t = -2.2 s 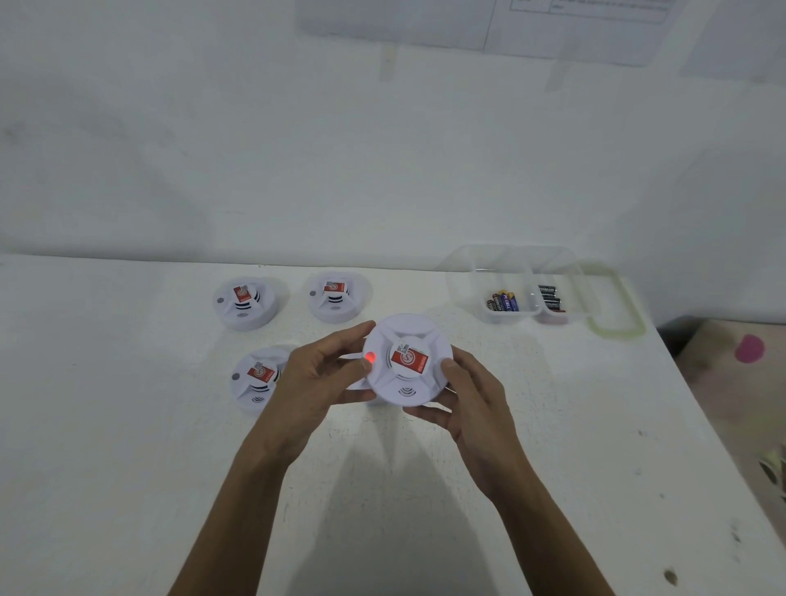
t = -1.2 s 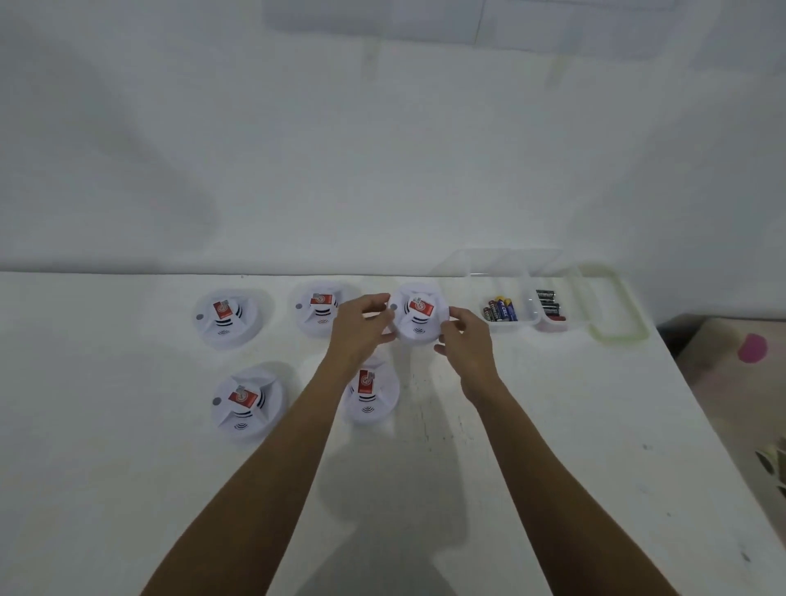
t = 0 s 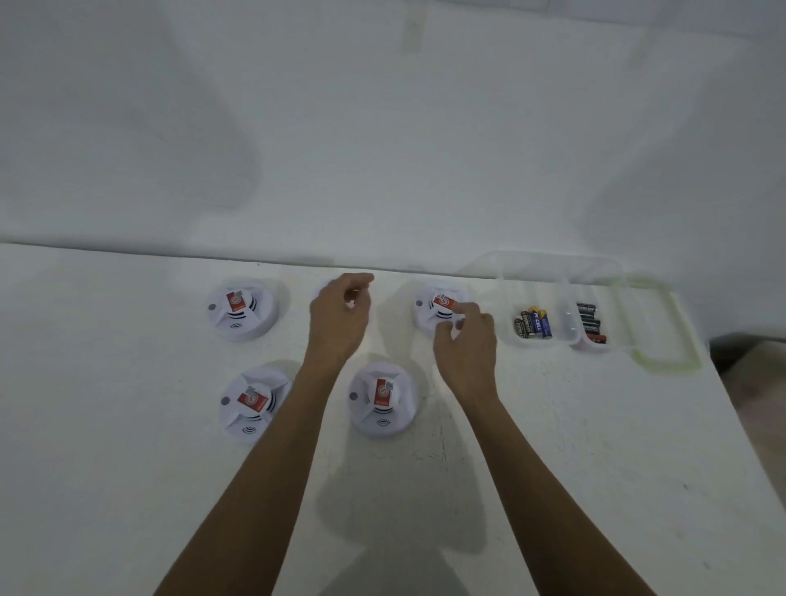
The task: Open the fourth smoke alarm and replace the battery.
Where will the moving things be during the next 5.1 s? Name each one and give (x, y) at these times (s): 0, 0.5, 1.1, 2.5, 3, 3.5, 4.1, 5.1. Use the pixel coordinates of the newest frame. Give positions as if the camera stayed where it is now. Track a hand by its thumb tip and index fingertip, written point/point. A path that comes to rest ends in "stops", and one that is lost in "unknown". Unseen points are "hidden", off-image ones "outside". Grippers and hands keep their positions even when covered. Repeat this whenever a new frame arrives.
white round smoke alarm: (327, 292) (342, 304) (370, 318) (399, 450) (395, 449) (382, 446) (378, 433) (387, 438)
white plastic mounting plate: hidden hidden hidden (412, 480) (407, 478) (415, 478) (496, 462) (501, 540)
left hand: (360, 291)/(370, 276) (328, 301)/(313, 287) (353, 310)/(337, 295) (358, 410)/(421, 419) (356, 408)/(416, 407) (347, 412)/(398, 406) (367, 402)/(428, 397) (365, 405)/(422, 393)
right hand: (447, 320)/(454, 304) (380, 320)/(375, 331) (403, 323)/(407, 313) (364, 481)/(439, 395) (355, 480)/(428, 396) (382, 481)/(431, 408) (500, 434)/(495, 437) (476, 424)/(472, 428)

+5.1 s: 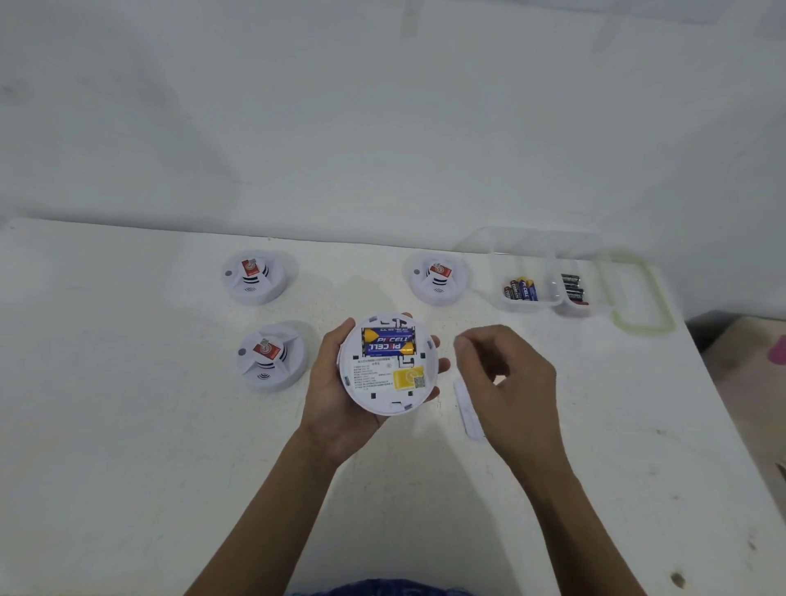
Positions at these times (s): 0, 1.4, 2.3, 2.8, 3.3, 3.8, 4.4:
white round smoke alarm: (388, 364) (392, 366) (394, 377) (400, 386) (399, 373) (419, 388) (492, 348)
blue and yellow AA battery: (388, 349) (401, 345) (397, 347) (408, 359) (444, 330) (528, 300) (579, 267)
blue and yellow AA battery: (388, 335) (396, 335) hidden hidden (420, 333) (504, 299) (576, 271)
left hand: (370, 327)/(418, 325) (359, 334)/(403, 331) (363, 333)/(404, 338) (371, 346)/(414, 348) (370, 335)/(412, 329) (409, 344)/(442, 347) (488, 312)/(517, 316)
right hand: (464, 344)/(460, 347) (406, 334)/(428, 336) (393, 351)/(378, 346) (393, 364)/(392, 358) (408, 344)/(413, 324) (498, 301)/(484, 287) (579, 268)/(567, 267)

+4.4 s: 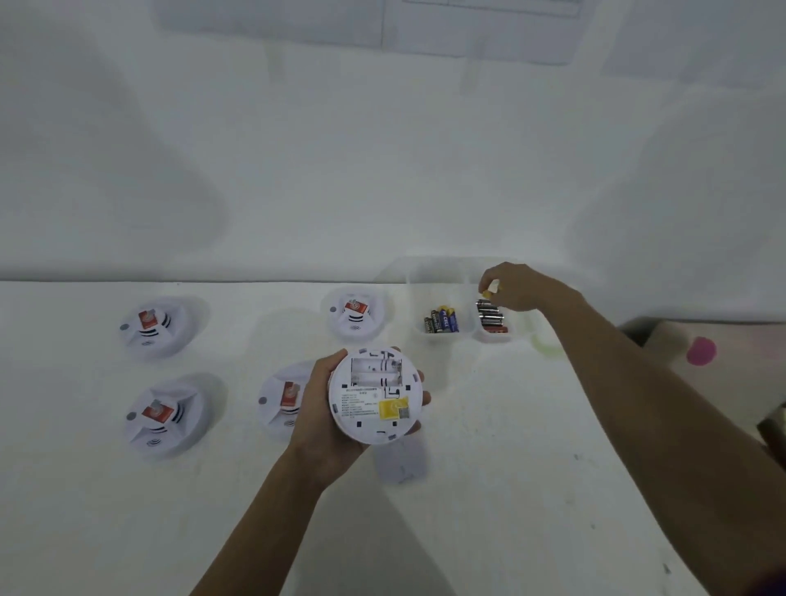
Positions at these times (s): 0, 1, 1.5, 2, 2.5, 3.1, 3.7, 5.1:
white round smoke alarm: (375, 394) (435, 388) (438, 388) (423, 392) (400, 402) (383, 412) (362, 410) (290, 443)
black Eveready AA battery: (437, 321) (437, 321) (437, 321) (437, 321) (434, 317) (437, 288) (435, 302) (293, 410)
black Eveready AA battery: (429, 324) (429, 324) (429, 324) (429, 324) (429, 324) (429, 324) (435, 322) (330, 420)
left hand: (363, 359)/(406, 355) (420, 362)/(457, 358) (423, 358)/(461, 352) (407, 362)/(449, 357) (384, 371)/(428, 363) (353, 380)/(399, 363) (338, 377)/(384, 363) (257, 389)/(309, 394)
right hand: (490, 293)/(481, 292) (488, 284)/(478, 274) (483, 271)/(472, 270) (433, 323)/(417, 304) (436, 326)/(430, 315) (438, 292)/(431, 296) (430, 314)/(427, 307) (290, 413)/(260, 400)

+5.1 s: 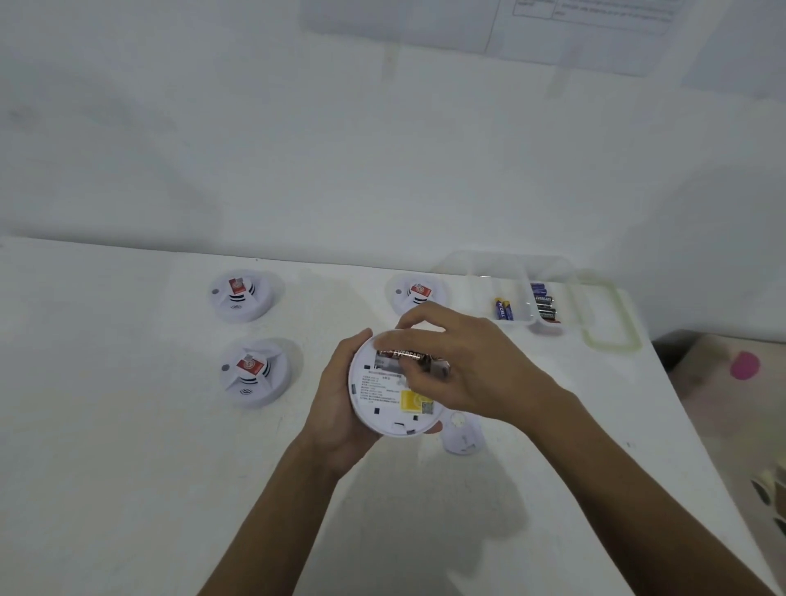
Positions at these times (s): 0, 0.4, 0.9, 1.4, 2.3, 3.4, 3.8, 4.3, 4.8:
white round smoke alarm: (395, 386) (377, 387) (363, 382) (364, 374) (361, 366) (374, 382) stops
white plastic mounting plate: (461, 433) (461, 433) (461, 433) hidden hidden (454, 410) (465, 385) (422, 368) (381, 377)
black Eveready AA battery: (403, 355) (379, 353) (355, 352) (356, 341) (360, 333) (373, 354) (369, 354) (370, 351) hidden
black Eveready AA battery: (436, 366) (424, 352) (407, 332) (381, 346) (366, 349) (373, 367) (370, 368) (370, 365) hidden
left hand: (366, 338)/(414, 344) (359, 360)/(397, 349) (345, 350)/(378, 340) (329, 336)/(385, 330) (337, 338)/(370, 329) (364, 346)/(414, 350) (357, 346)/(407, 348) (340, 347)/(385, 343) (331, 354)/(371, 344)
right hand: (403, 356)/(376, 343) (398, 368)/(362, 348) (401, 337)/(398, 312) (391, 349)/(404, 340) (384, 358)/(395, 348) (436, 415)/(476, 402) (458, 384)/(460, 403) (395, 373)/(411, 344) (344, 392)/(379, 358)

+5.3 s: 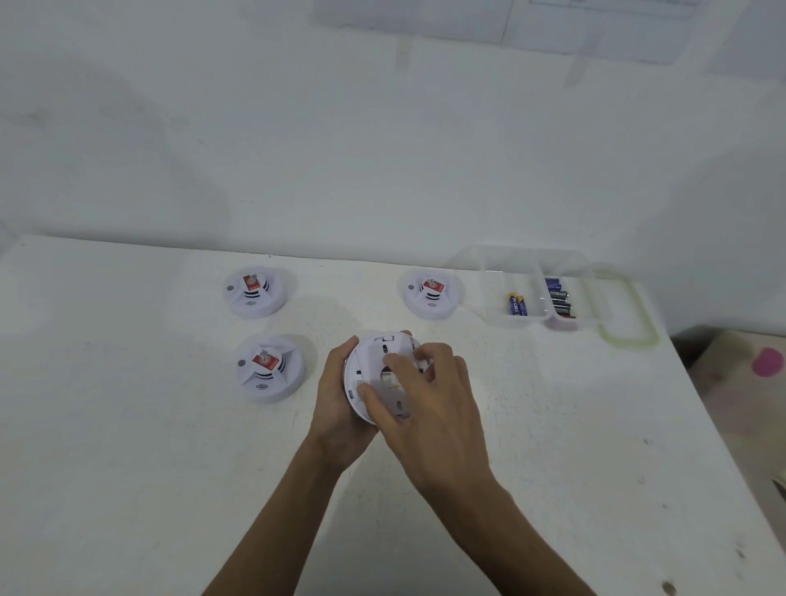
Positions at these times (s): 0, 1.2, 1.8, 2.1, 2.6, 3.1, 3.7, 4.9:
white round smoke alarm: (383, 379) (378, 379) (409, 371) (417, 365) (413, 367) stops
left hand: (353, 346)/(397, 343) (344, 346)/(394, 340) (379, 339)/(389, 330) (378, 355)/(387, 322) (377, 362)/(385, 326) (372, 364)/(382, 328) stops
right hand: (357, 393)/(385, 362) (407, 366)/(395, 356) (421, 356)/(419, 346) (450, 357)/(438, 353) (452, 365)/(439, 345) (448, 365)/(432, 347) stops

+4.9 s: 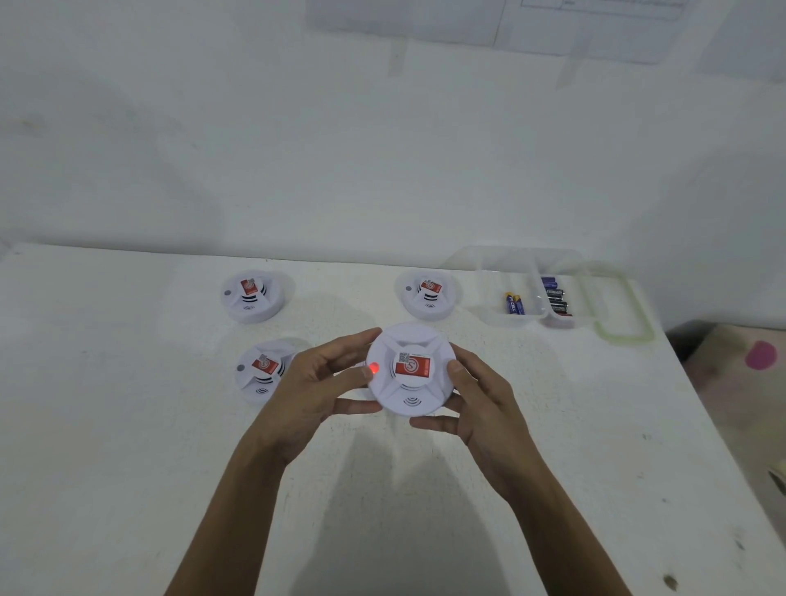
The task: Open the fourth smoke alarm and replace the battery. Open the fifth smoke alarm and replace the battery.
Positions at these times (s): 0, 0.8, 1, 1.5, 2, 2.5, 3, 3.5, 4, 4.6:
white round smoke alarm: (411, 369) (410, 369) (410, 370) (410, 370) (410, 371) (408, 371) (386, 351) (353, 295) (342, 288) (316, 294)
left hand: (375, 370)/(382, 334) (373, 372)/(382, 335) (374, 373)/(381, 335) (373, 373)/(380, 336) (374, 375)/(380, 337) (372, 374)/(378, 336) (352, 352)/(354, 328) (327, 293)/(324, 280) (317, 290)/(315, 279) (237, 272)/(245, 261)
right hand: (449, 366)/(432, 348) (446, 368)/(432, 349) (446, 368)/(431, 350) (447, 369)/(432, 350) (444, 369)/(430, 351) (442, 370)/(428, 351) (419, 347)/(422, 345) (384, 303)/(379, 291) (375, 307)/(361, 306) (318, 270)/(311, 262)

